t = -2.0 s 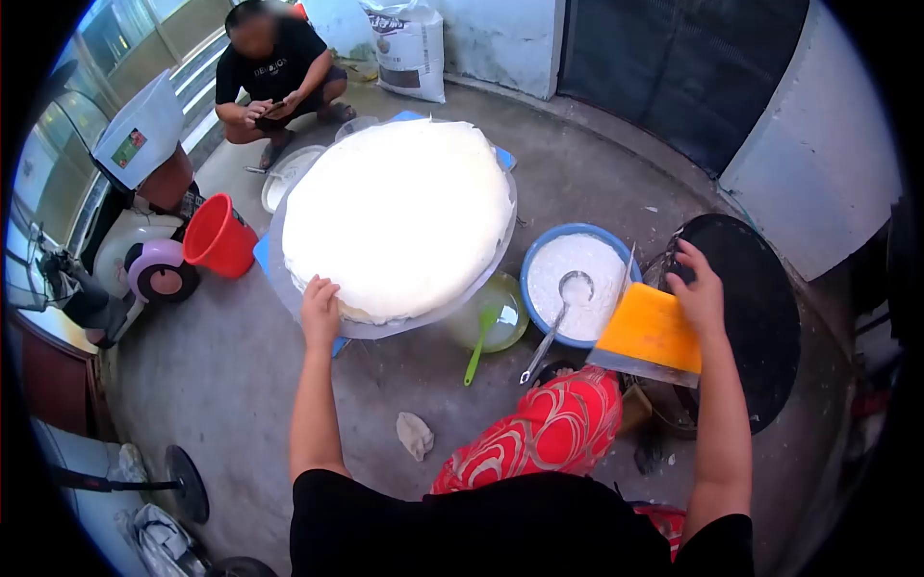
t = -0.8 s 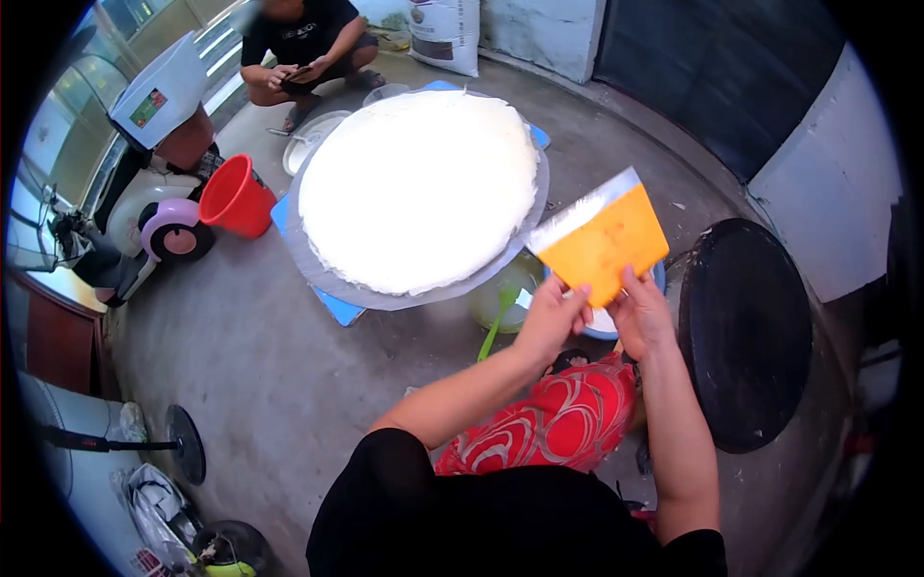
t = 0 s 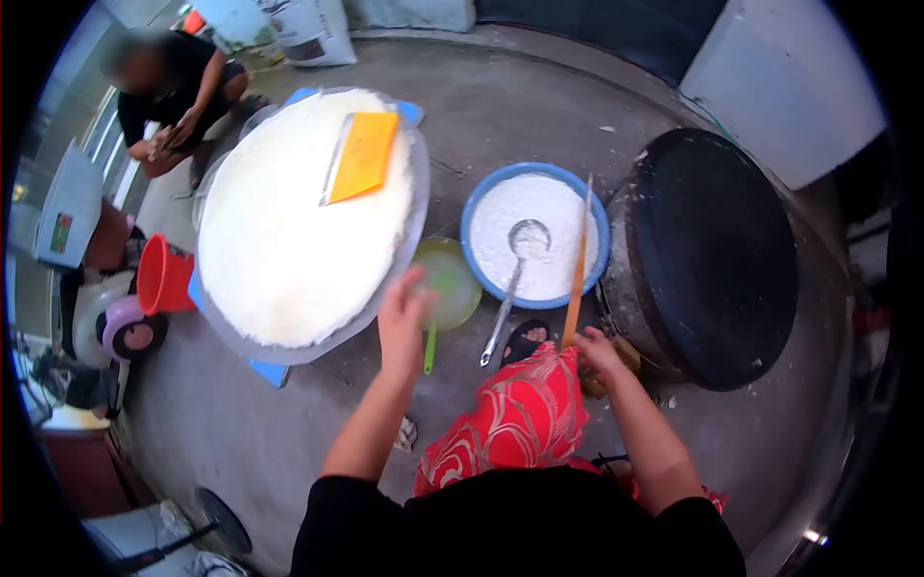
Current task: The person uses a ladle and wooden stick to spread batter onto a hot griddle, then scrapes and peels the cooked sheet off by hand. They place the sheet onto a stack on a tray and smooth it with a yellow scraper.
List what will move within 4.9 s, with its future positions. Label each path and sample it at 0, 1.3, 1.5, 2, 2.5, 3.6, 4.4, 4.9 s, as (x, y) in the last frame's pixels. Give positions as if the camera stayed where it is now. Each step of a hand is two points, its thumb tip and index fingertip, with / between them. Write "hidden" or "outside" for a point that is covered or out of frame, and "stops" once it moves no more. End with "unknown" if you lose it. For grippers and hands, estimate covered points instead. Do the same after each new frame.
long flat wooden stick: (579, 267) (525, 312) (499, 296) (491, 301) (506, 298) (491, 295) (742, 381) (752, 440)
green plastic spatula: (430, 343) (433, 308) (441, 327) (425, 310) (424, 295) (440, 317) (473, 380) (473, 380)
left hand: (423, 297)/(419, 271) (439, 337)/(427, 330) (437, 346)/(439, 352) (422, 332)/(426, 338) (420, 325)/(420, 330) (428, 350)/(431, 352) (465, 335)/(467, 320) (589, 420)/(599, 380)
right hand: (573, 336)/(586, 328) (557, 329)/(546, 317) (526, 314)/(517, 306) (525, 331)/(515, 306) (556, 329)/(540, 314) (527, 326)/(514, 301) (738, 453)/(746, 429) (732, 504)/(745, 484)

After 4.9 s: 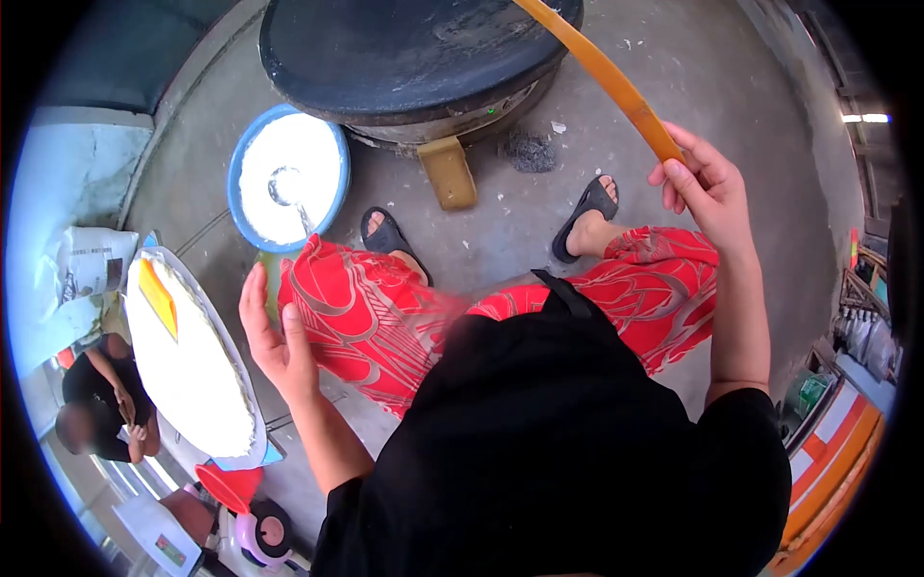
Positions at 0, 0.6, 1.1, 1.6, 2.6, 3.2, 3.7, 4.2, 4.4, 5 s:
long flat wooden stick: (603, 72) (599, 93) (656, 125) (685, 134) (508, 60) (449, 68) (452, 68) (746, 154) (736, 144) (444, 34)
left hand: (288, 306)/(259, 272) (294, 332)/(265, 310) (306, 320)/(282, 307) (309, 318)/(285, 302) (245, 271)/(227, 254) (310, 272)/(309, 277) (318, 237)/(335, 228) (291, 283)/(308, 268) (289, 283)/(305, 266) (331, 322)/(337, 316)
right hand: (674, 165)/(662, 126) (660, 180)/(646, 142) (685, 194)/(675, 159) (704, 202)/(692, 172) (627, 197)/(608, 168) (577, 199)/(562, 179) (580, 189)/(564, 156) (755, 220)/(746, 196) (745, 230)/(738, 207) (629, 203)/(600, 168)

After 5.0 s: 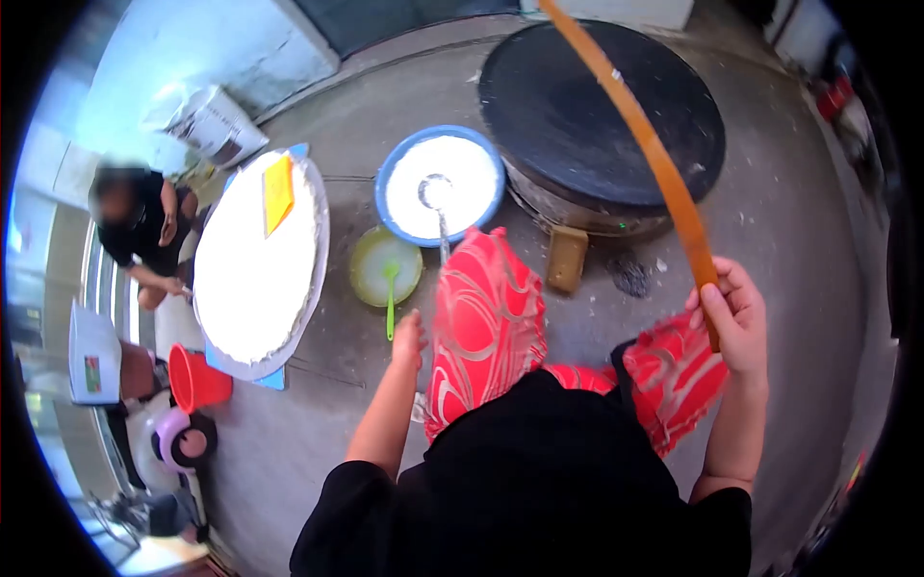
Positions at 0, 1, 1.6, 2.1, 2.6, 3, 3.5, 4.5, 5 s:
long flat wooden stick: (653, 151) (532, 168) (546, 167) (550, 162) (546, 174) (545, 175) (548, 164) (538, 157) (536, 137)
metal ladle: (440, 219) (440, 219) (441, 218) (420, 214) (441, 210) (411, 216) (424, 199) (439, 215) (386, 171)
left hand: (415, 311)/(418, 313) (424, 275)/(429, 285) (439, 225)/(451, 226) (416, 233)/(413, 238) (427, 229)/(425, 236) (408, 245)/(409, 249) (419, 225)/(418, 231) (427, 222)/(443, 224) (372, 190)/(391, 192)
right hand: (708, 286)/(699, 262) (612, 246)/(604, 237) (618, 238)/(609, 227) (623, 236)/(615, 226) (617, 240)/(609, 229) (615, 242)/(607, 231) (613, 237)/(604, 226) (606, 231)/(599, 219) (627, 215)/(619, 205)

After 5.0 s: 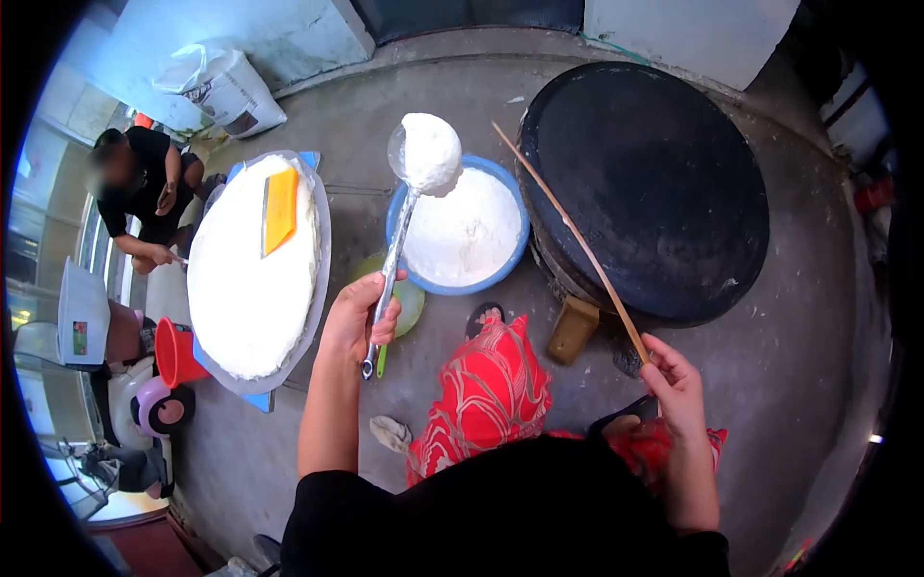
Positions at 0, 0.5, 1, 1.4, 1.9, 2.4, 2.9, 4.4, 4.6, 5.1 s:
long flat wooden stick: (580, 242) (665, 232) (620, 175) (636, 175) (626, 148) (587, 168) (646, 140) (653, 127) (706, 141) (687, 141)
metal ladle: (400, 238) (509, 145) (542, 161) (546, 143) (553, 73) (448, 229) (447, 259) stops
left hand: (379, 275)/(401, 277) (496, 169)/(513, 177) (550, 188)/(554, 185) (547, 163)/(553, 165) (544, 81)/(575, 74) (440, 251)/(462, 239) (440, 282)/(457, 270) (439, 277)/(456, 269) stops
right hand: (649, 365)/(644, 347) (704, 335)/(711, 300) (666, 253)/(661, 219) (687, 260)/(683, 226) (666, 206)/(656, 174) (633, 232)/(626, 204) (665, 196)/(667, 172) (660, 190)/(671, 160) (698, 194)/(714, 170) (685, 205)/(699, 180)

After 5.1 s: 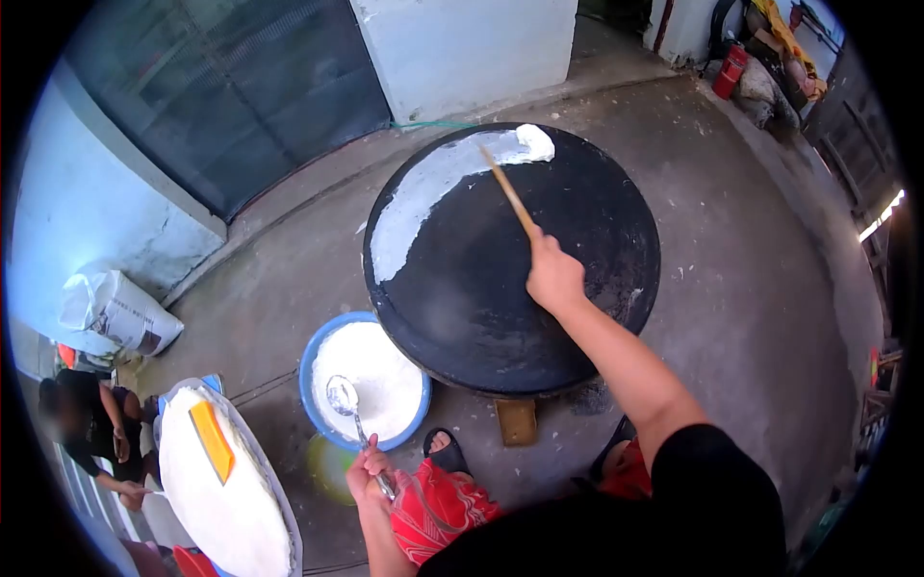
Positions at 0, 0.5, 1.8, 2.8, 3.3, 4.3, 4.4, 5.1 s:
long flat wooden stick: (515, 202) (605, 195) (544, 219) (520, 261) (494, 285) (500, 384) (507, 359) (402, 366)
metal ladle: (361, 431) (349, 442) (357, 442) (355, 454) (353, 458) (352, 468) (350, 468) (338, 473)
left hand: (361, 449)/(373, 437) (350, 457)/(357, 444) (360, 464)/(376, 450) (355, 471)/(372, 458) (354, 474)/(370, 461) (354, 483)/(371, 471) (351, 484)/(368, 473) (342, 490)/(357, 477)
right hand: (544, 265)/(547, 231) (628, 236)/(622, 219) (576, 244)/(568, 237) (575, 284)/(565, 270) (534, 305)/(526, 292) (558, 439)/(555, 418) (532, 430)/(532, 405) (428, 419)/(423, 378)

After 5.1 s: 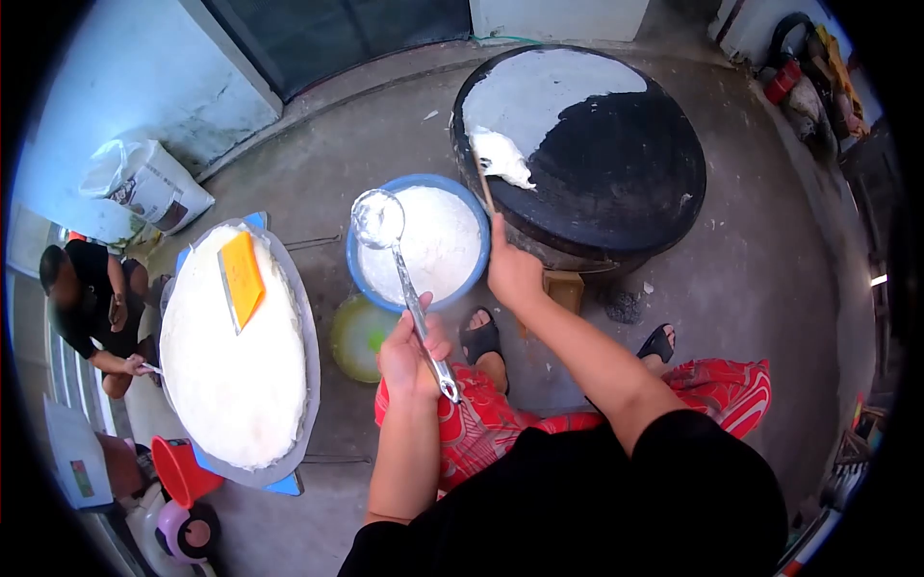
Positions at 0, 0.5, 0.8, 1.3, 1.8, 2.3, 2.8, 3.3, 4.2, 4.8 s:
long flat wooden stick: (488, 199) (522, 205) (523, 216) (603, 230) (605, 238) (650, 232) (689, 207) (682, 206) (686, 159) (688, 115)
metal ladle: (407, 288) (409, 294) (413, 290) (423, 289) (433, 284) (449, 282) (462, 271) (474, 261) (494, 237) (493, 221)
left hand: (406, 311)/(428, 296) (405, 314)/(428, 299) (409, 311)/(432, 298) (419, 308)/(441, 296) (425, 304)/(450, 293) (440, 299)/(465, 289) (452, 290)/(477, 280) (466, 280)/(488, 268) (486, 253)/(506, 243) (488, 242)/(506, 234)
right hand: (501, 260)/(506, 215) (519, 264)/(534, 220) (520, 280)/(532, 236) (589, 307)/(607, 265) (620, 308)/(621, 266) (666, 298)/(669, 267) (698, 265)/(702, 243) (713, 252)/(712, 230) (721, 181)/(713, 164) (711, 140)/(700, 122)

